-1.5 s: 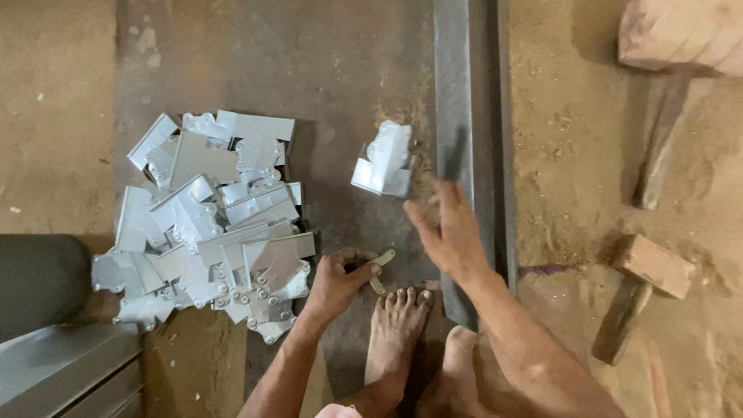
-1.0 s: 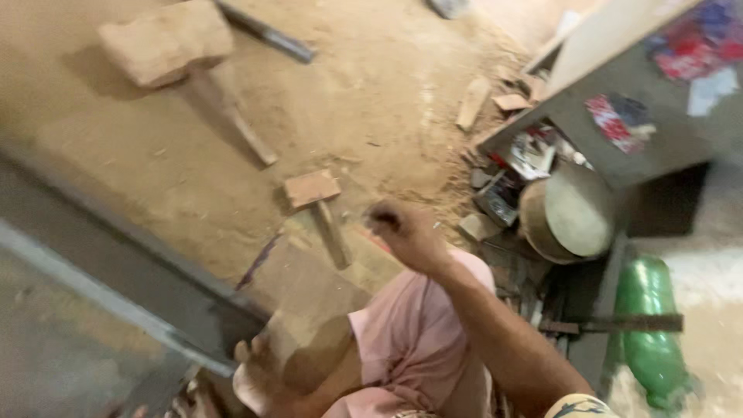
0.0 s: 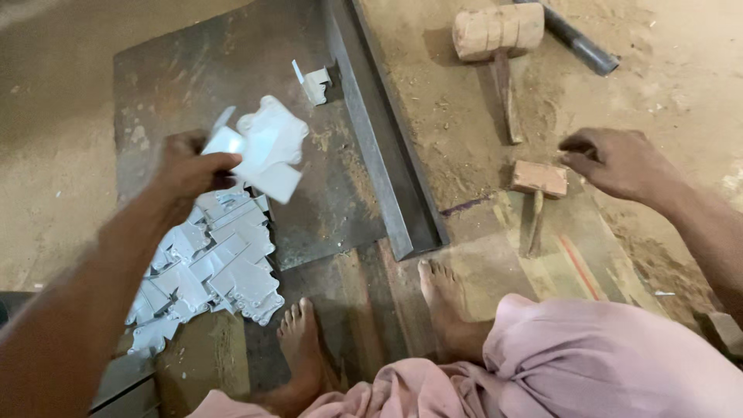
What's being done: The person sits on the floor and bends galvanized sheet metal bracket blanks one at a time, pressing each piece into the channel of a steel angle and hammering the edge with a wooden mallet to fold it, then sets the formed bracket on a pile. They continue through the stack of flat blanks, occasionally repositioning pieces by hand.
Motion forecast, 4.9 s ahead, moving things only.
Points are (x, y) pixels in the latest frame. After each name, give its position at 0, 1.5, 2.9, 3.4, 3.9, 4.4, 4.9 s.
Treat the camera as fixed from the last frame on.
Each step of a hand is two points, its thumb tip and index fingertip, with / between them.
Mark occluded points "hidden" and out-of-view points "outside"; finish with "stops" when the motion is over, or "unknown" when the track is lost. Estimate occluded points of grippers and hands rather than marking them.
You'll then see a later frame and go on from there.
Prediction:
galvanized metal bracket: (261, 145) (392, 181) (319, 111) stops
galvanized metal bracket: (244, 282) (244, 282) (244, 282) (219, 265) (230, 261) (385, 190) (395, 193)
left hand: (250, 167)/(240, 153) (403, 190)/(378, 162) (261, 278)/(254, 253) (263, 276)/(260, 264) (269, 275)/(266, 252) (361, 208)/(358, 207) (386, 199)/(374, 180)
right hand: (561, 159)/(567, 147) (391, 159)/(389, 149) (412, 177)/(416, 173) (438, 177)/(440, 176) (434, 179)/(435, 179) (418, 165)/(422, 160) (391, 186)/(395, 165)

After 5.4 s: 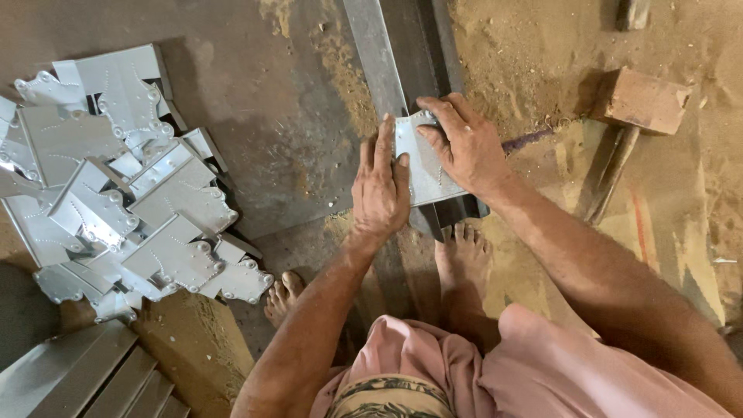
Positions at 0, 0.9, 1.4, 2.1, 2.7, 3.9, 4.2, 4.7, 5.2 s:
galvanized metal bracket: (427, 159) (384, 148) hidden hidden hidden hidden hidden hidden hidden
galvanized metal bracket: (186, 200) (186, 200) (184, 203) (412, 133) (413, 135) (94, 22) outside stops
galvanized metal bracket: hidden hidden hidden (174, 187) (174, 187) (174, 187) (173, 191) (413, 118) (417, 136)
left hand: (403, 158)/(384, 119) (372, 142)/(321, 92) (185, 178)/(162, 133) (394, 163)/(388, 150) (393, 131)/(375, 90) (199, 173)/(163, 111) (190, 180)/(169, 140) (376, 151)/(374, 138) (393, 140)/(375, 99)
right hand: (421, 128)/(422, 101) (481, 74)/(475, 64) (486, 104)/(481, 108) (431, 107)/(440, 71) (414, 112)/(425, 74) (484, 88)/(479, 87) (492, 87)/(490, 87) (454, 89)/(459, 63) (405, 121)/(419, 69)

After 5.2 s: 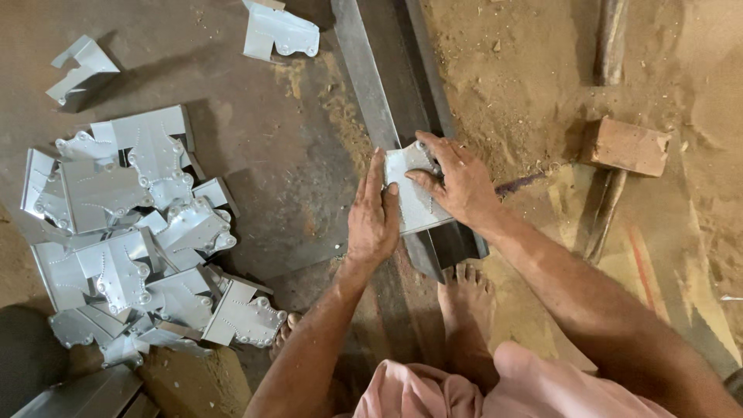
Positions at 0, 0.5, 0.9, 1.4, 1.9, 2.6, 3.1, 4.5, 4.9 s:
galvanized metal bracket: (416, 188) (414, 188) (408, 182) (183, 99) hidden hidden hidden outside hidden
galvanized metal bracket: (196, 230) (196, 230) (196, 230) (196, 230) (173, 199) (415, 181) (420, 181) outside outside
galvanized metal bracket: hidden hidden hidden hidden hidden (215, 199) (215, 199) (198, 179) (284, 194)
left hand: (395, 188)/(378, 153) (431, 198)/(388, 143) (416, 187)/(375, 138) (220, 195)/(188, 147) (198, 192)/(191, 181) (397, 177)/(385, 143) (418, 184)/(388, 144) (224, 215)/(238, 203) (283, 180)/(271, 157)
right hand: (406, 173)/(417, 128) (416, 153)/(408, 130) (412, 143)/(403, 118) (476, 141)/(469, 134) (488, 134)/(479, 128) (420, 174)/(429, 133) (429, 165)/(427, 136) (482, 149)/(479, 141) (502, 138)/(494, 136)

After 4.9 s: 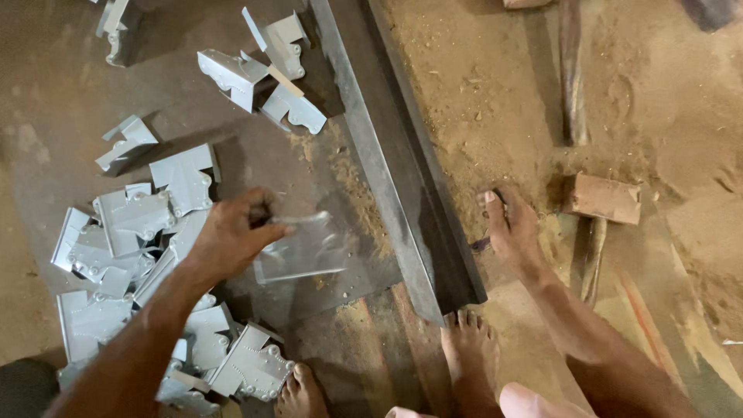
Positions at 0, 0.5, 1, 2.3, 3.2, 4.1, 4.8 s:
galvanized metal bracket: (298, 246) (411, 242) (418, 239) (325, 163) (160, 105) stops
galvanized metal bracket: (186, 176) (186, 176) (186, 176) (186, 176) (193, 127) (420, 249) (420, 247)
left hand: (297, 233)/(287, 214) (397, 217)/(388, 200) (398, 235)/(389, 204) (300, 174)/(253, 154) (186, 132)/(178, 106) (397, 250)/(385, 220) (429, 254)/(392, 207)
right hand: (488, 194)/(482, 192) (416, 227)/(422, 193) (415, 227)/(416, 194) (461, 191)/(453, 184) (500, 195)/(498, 191) (405, 229)/(410, 200) (417, 212)/(413, 198)

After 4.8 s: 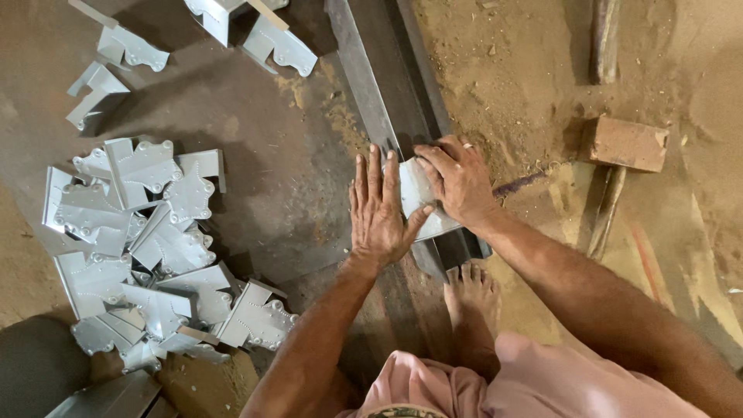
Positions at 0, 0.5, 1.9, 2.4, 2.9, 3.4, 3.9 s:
galvanized metal bracket: (423, 200) (422, 192) hidden hidden hidden outside outside
galvanized metal bracket: (195, 183) (195, 183) (417, 185) (418, 186) (415, 189) (407, 173) (169, 45)
galvanized metal bracket: (142, 170) (142, 170) (142, 170) (142, 170) (142, 170) (142, 170) (134, 148)
left hand: (432, 207)/(392, 156) (412, 193)/(376, 153) (396, 213)/(390, 198) (397, 187)/(380, 151) (435, 199)/(389, 141) (373, 163)/(342, 129) (134, 148)/(70, 138)
right hand: (420, 161)/(415, 146) (427, 143)/(420, 128) (440, 156)/(445, 131) (405, 171)/(417, 132) (417, 160)/(410, 134) (461, 135)/(455, 123) (457, 154)/(455, 145)

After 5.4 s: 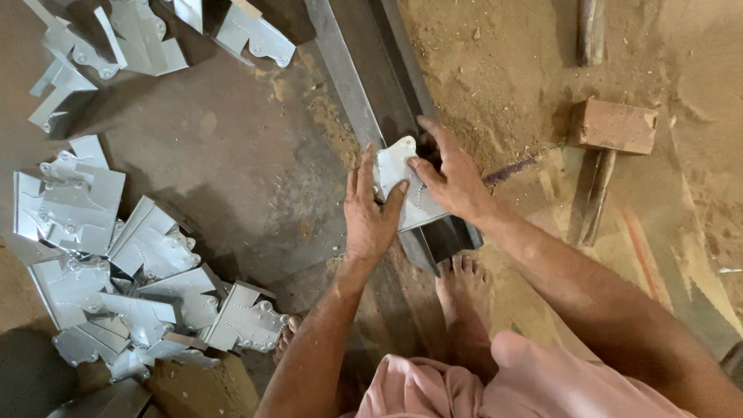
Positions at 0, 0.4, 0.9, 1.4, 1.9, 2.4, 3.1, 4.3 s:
small wooden mallet: (613, 143) (613, 143) (613, 143) (613, 143) (613, 143) (613, 143) (613, 137) (443, 112)
galvanized metal bracket: (406, 186) (407, 187) (405, 179) (196, 38) outside stops
galvanized metal bracket: (81, 206) (81, 206) (81, 206) (81, 206) (79, 187) (349, 182) (333, 142) (337, 137)
left hand: (400, 191)/(366, 154) (409, 186)/(371, 144) (411, 183)/(364, 136) (133, 137)/(77, 117) (78, 204)/outside (288, 194)/(290, 181) (366, 169)/(363, 152) (357, 158)/(358, 144)
right hand: (411, 157)/(416, 121) (413, 164)/(403, 142) (415, 153)/(405, 130) (442, 139)/(442, 130) (446, 155)/(452, 143) (429, 172)/(414, 156) (569, 151)/(604, 132) (468, 171)/(459, 189)

